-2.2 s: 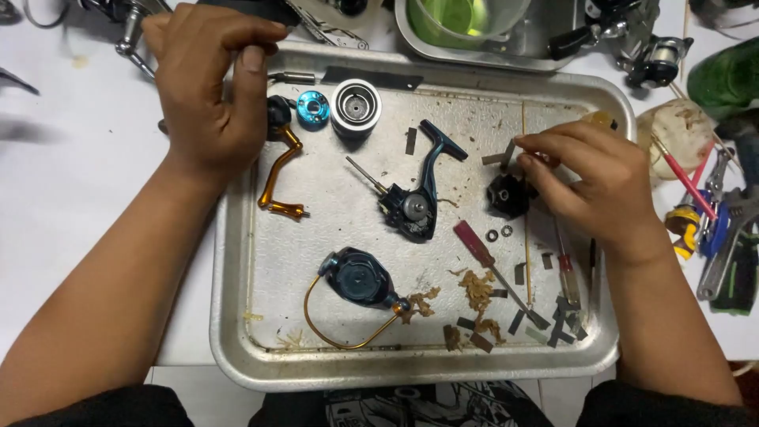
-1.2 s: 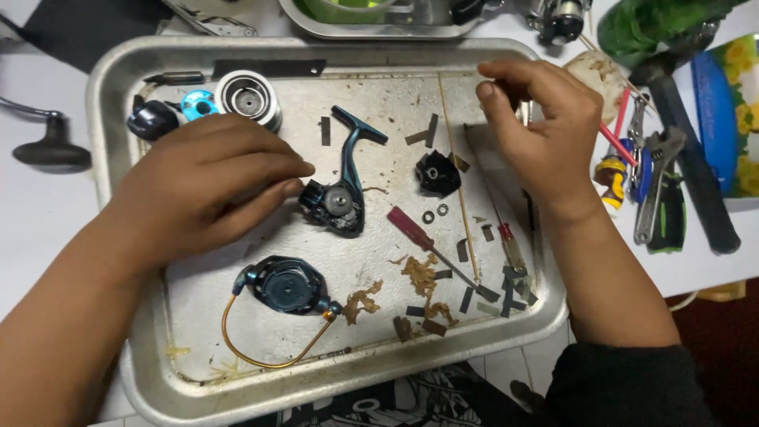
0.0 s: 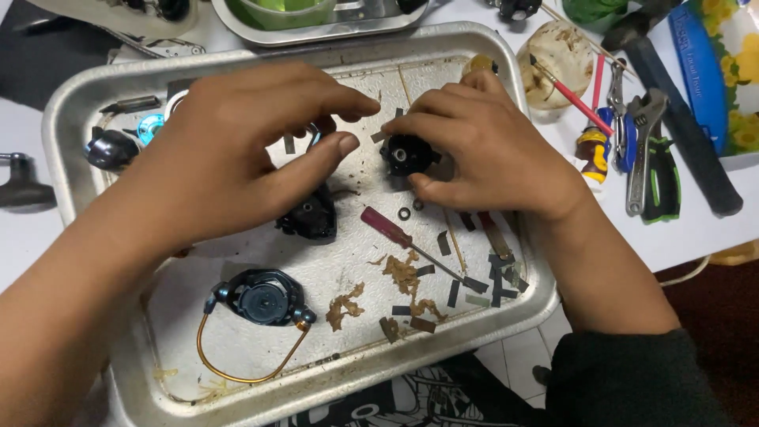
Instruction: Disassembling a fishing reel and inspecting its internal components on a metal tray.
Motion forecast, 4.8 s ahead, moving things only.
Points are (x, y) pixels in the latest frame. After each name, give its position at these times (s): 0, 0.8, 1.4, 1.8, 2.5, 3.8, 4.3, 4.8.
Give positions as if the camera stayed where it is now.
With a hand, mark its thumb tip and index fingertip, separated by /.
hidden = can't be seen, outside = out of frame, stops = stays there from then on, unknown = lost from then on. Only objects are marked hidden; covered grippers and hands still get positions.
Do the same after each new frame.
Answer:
black reel side cover: (407, 155) (396, 121) (353, 125) (342, 124) (344, 113) (338, 111) (335, 112) (303, 120)
wooden skewer: (445, 216) (445, 216) (445, 216) (445, 216) (445, 216) (445, 216) (445, 216) (446, 139)
left hand: (349, 139)/(373, 115) (335, 144)/(354, 99) (340, 161)/(351, 78) (341, 162)/(341, 92) (337, 161)/(341, 76) (321, 132)/(334, 81) (310, 110)/(328, 83) (293, 98)/(292, 75)
right hand: (410, 179)/(385, 129) (398, 143)/(389, 85) (357, 156)/(358, 105) (359, 161)/(358, 104) (460, 202)/(458, 185) (473, 195)/(476, 193) (446, 205)/(460, 219) (459, 209)/(467, 213)

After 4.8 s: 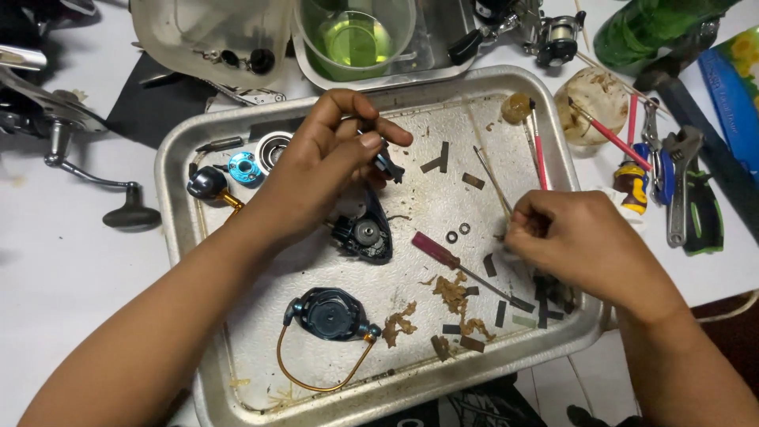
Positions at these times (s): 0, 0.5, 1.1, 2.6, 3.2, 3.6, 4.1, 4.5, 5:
black reel side cover: (382, 159) (341, 150) (345, 151) (352, 164) (344, 157) (359, 170) (382, 166) (465, 144) (474, 148)
wooden skewer: (492, 172) (534, 94) (558, 80) (541, 168) (548, 123) (514, 85) (503, 107) (488, 65) (510, 106)
left hand: (376, 141)/(374, 122) (326, 118)/(381, 96) (333, 95)/(395, 113) (341, 107)/(408, 120) (330, 92)/(407, 117) (349, 120)/(407, 127) (406, 148)/(412, 132) (340, 96)/(401, 120) (330, 91)/(393, 107)
right hand: (507, 236)/(514, 240) (548, 191)/(549, 97) (427, 133)/(468, 98) (404, 172)/(447, 175) (427, 145)/(472, 120) (531, 190)/(518, 147) (390, 198)/(385, 131) (468, 150)/(460, 121) (514, 95)/(509, 84)

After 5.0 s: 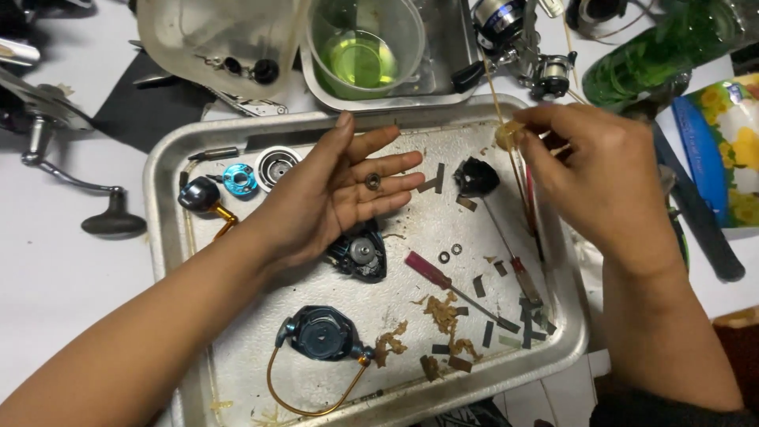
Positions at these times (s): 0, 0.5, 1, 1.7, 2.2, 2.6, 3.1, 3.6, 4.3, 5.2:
wooden skewer: (508, 136) (498, 111) stops
steel ball bearing: (372, 181) (394, 175) (415, 168) (419, 193) (425, 192) (420, 195) (448, 186) (450, 195) stops
left hand: (345, 116)/(399, 131) (342, 125)/(393, 121) (379, 144)/(403, 115) (412, 202)/(412, 164) (415, 198)/(416, 186) (408, 201)/(405, 198) (358, 251)/(356, 240) (360, 261)/(357, 254) (373, 264)/(360, 259) (378, 257)/(362, 252)
right hand: (518, 130)/(513, 119) (377, 195)/(374, 170) (426, 182)/(417, 158) (430, 209)/(423, 181) (440, 201)/(432, 177) (435, 205)/(423, 175) (458, 195)/(443, 176) (458, 208)/(442, 184) stops

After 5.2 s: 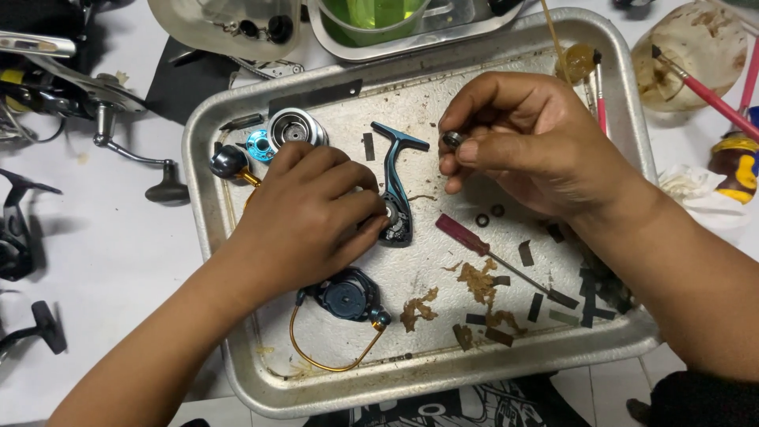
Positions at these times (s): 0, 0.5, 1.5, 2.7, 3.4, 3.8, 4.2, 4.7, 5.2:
steel ball bearing: (452, 139) (451, 141) (487, 113) (628, 129) (637, 142) (623, 144) (571, 137) (447, 160) (447, 144)
small metal bearing ring: (482, 219) (482, 219) (482, 219) hidden hidden (484, 162) (420, 148) (407, 154) (404, 150)
left hand: (387, 216)/(369, 211) (389, 219)/(385, 204) (397, 212)/(393, 198) (476, 232)/(477, 206) (480, 230)/(479, 206) (474, 174)/(498, 152) (413, 164)/(422, 131) (402, 171)/(414, 119) (399, 165)/(409, 105)
right hand: (461, 156)/(447, 130) (462, 157)/(445, 131) (494, 129)/(493, 95) (636, 149)/(632, 111) (648, 160)/(635, 121) (628, 164)/(630, 134) (566, 159)/(575, 125) (442, 171)/(445, 146) (457, 162)/(444, 131)

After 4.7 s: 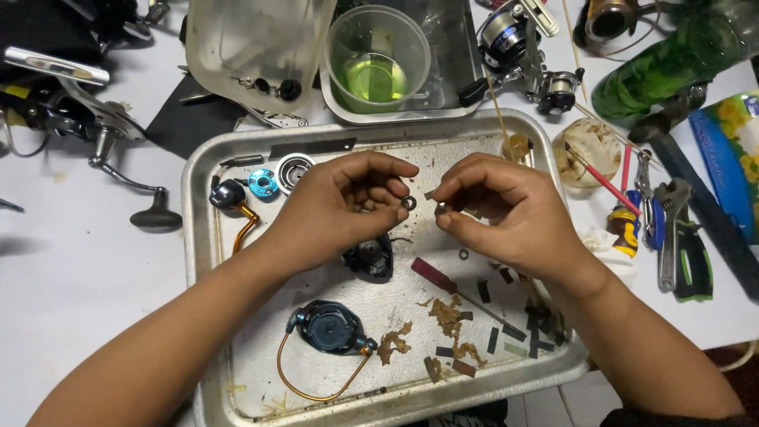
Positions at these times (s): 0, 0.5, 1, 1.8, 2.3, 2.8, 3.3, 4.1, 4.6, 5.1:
steel ball bearing: (441, 210) (436, 198) (446, 193) (454, 196) (456, 198) (461, 194) (471, 182) (469, 182) (501, 153) (537, 136)
small metal bearing ring: (408, 203) (398, 197) (379, 217) (376, 234) (374, 229) (381, 230) (394, 230) (380, 228) (439, 235) (495, 248)
left hand: (403, 216)/(414, 177) (401, 211)/(411, 166) (379, 227)/(411, 213) (369, 252)/(394, 212) (368, 251)/(392, 214) (368, 253)/(393, 216) (371, 256)/(392, 214) (373, 255)/(397, 216) (417, 262)/(450, 238) (471, 262)/(501, 234)
right hand: (437, 218)/(440, 199) (444, 213)/(434, 188) (454, 206)/(444, 183) (462, 210)/(453, 190) (462, 215)/(454, 194) (464, 209)/(460, 190) (476, 194)/(470, 172) (474, 196)/(469, 173) (504, 164)/(503, 142) (537, 147)/(539, 126)

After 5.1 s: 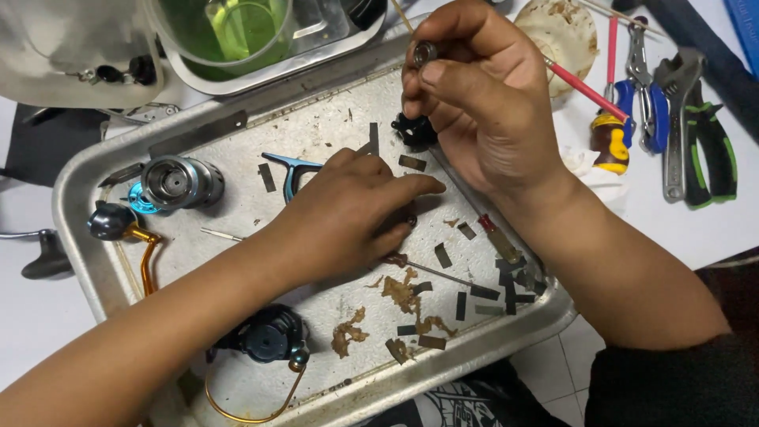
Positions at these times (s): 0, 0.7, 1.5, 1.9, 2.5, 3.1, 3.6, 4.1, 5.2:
steel ball bearing: (425, 55) (418, 60) (421, 58) (425, 60) (421, 66) (423, 70) stops
left hand: (408, 229)/(436, 189) (406, 225)/(436, 201) (399, 236)/(406, 225) (409, 229)/(409, 223) (285, 220)/(306, 193) (274, 234)/(306, 207) (279, 241)/(307, 214) (273, 253)/(311, 214) (281, 258)/(319, 219)
right hand: (426, 72)/(426, 37) (418, 78)/(420, 42) (423, 75)/(427, 42) (429, 78)/(428, 45) (426, 87)/(425, 50) (430, 88)/(426, 54) stops

